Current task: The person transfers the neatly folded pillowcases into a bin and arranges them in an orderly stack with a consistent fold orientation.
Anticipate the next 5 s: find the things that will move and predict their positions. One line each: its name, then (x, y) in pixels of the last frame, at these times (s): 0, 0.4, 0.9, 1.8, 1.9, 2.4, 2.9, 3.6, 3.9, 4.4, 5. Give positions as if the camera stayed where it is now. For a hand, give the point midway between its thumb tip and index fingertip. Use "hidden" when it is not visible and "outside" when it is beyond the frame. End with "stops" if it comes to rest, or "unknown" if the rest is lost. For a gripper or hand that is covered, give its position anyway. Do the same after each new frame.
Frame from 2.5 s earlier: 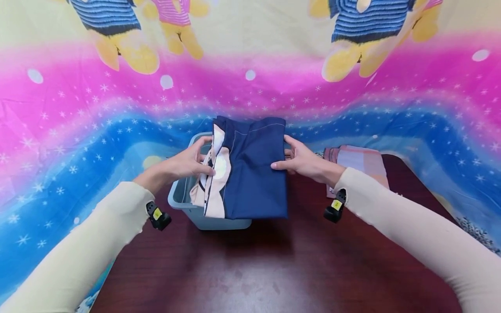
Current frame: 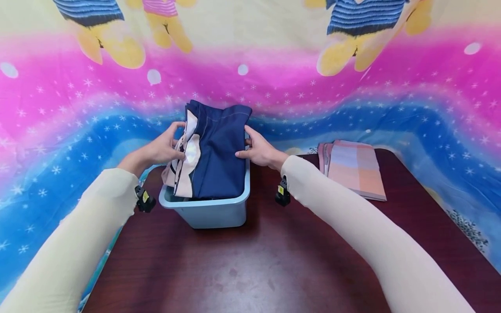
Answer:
navy blue folded pillowcase: (210, 151) (210, 159) (211, 163) (212, 166) (213, 167) (213, 168) (220, 176) stops
left hand: (189, 139) (190, 146) (191, 152) (192, 159) (192, 159) (193, 161) (194, 163) (198, 164) (203, 165) (210, 168) (218, 175)
right hand: (240, 137) (239, 143) (237, 146) (235, 149) (235, 149) (235, 149) (234, 154) (239, 154) (243, 155) (256, 162) (269, 167)

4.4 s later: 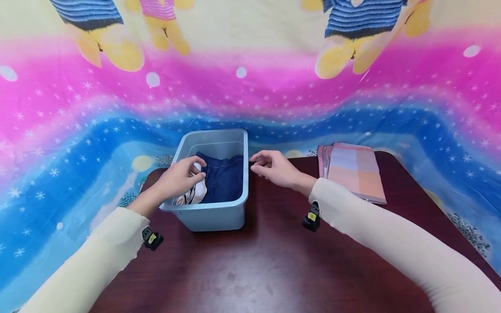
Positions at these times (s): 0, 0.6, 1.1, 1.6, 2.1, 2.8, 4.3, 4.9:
left hand: (208, 171) (215, 178) (228, 182) (246, 179) (263, 181) (280, 187) (296, 212) (295, 216)
right hand: (253, 164) (267, 170) (277, 173) (287, 169) (298, 169) (309, 170) (341, 180) (342, 184)

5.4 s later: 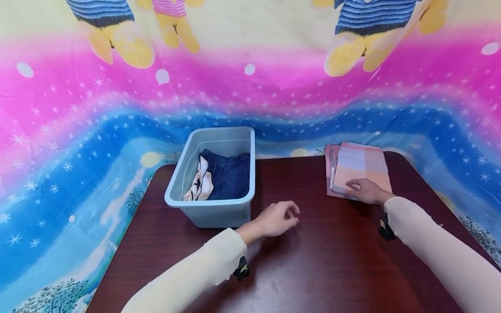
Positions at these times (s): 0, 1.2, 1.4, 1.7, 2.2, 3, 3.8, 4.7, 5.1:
pink plaid folded pillowcase: (358, 171) (350, 182) (348, 185) (345, 190) (346, 193) (346, 194) (347, 193) (339, 202) (338, 205)
left hand: (301, 218) (298, 220) (297, 219) (297, 220) (300, 219) (308, 217) (306, 214) (310, 210) (308, 204)
right hand: (349, 188) (343, 204) (342, 207) (342, 213) (342, 220) (362, 198) (376, 191) (361, 203) (361, 206)

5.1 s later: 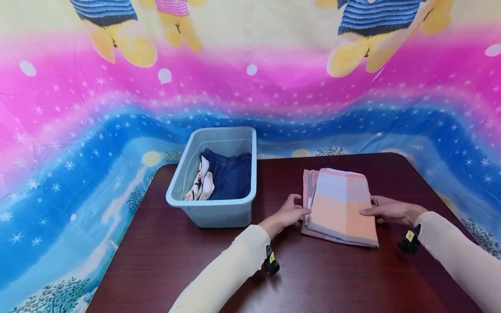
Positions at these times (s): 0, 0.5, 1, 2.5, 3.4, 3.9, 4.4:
pink plaid folded pillowcase: (339, 206) (335, 215) (335, 215) (326, 209) (325, 201) (325, 197) (325, 193)
left hand: (309, 205) (312, 212) (312, 211) (300, 205) (298, 198) (296, 195) (296, 189)
right hand: (362, 207) (359, 212) (358, 211) (349, 201) (350, 192) (350, 188) (352, 181)

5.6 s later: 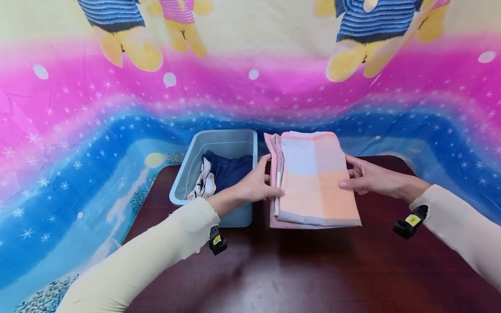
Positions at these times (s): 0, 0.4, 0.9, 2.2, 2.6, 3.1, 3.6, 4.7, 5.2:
pink plaid folded pillowcase: (311, 179) (301, 178) (290, 177) (260, 167) (250, 165) (240, 161) (230, 161) (219, 156) (218, 156)
left hand: (282, 172) (271, 170) (260, 167) (232, 157) (224, 156) (214, 154) (206, 153) (196, 148) (197, 147)
right hand: (340, 166) (330, 166) (317, 165) (288, 157) (280, 154) (271, 151) (260, 151) (246, 148) (246, 147)

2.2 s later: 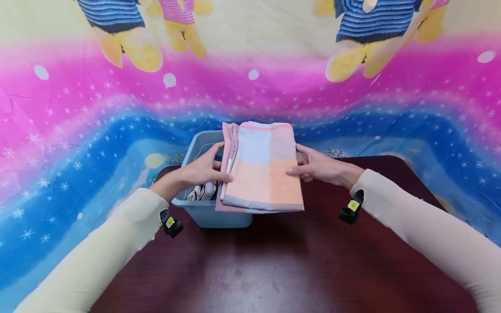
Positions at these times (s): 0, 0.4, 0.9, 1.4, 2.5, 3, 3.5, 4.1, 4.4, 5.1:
pink plaid folded pillowcase: (260, 167) (250, 165) (240, 161) (230, 161) (219, 156) (218, 156) (218, 161) (219, 164) stops
left hand: (232, 158) (224, 156) (214, 154) (206, 153) (196, 149) (197, 148) (198, 153) (199, 159) (200, 160) (201, 163)
right hand: (287, 157) (280, 154) (270, 152) (260, 151) (246, 149) (246, 147) (244, 152) (244, 154) stops

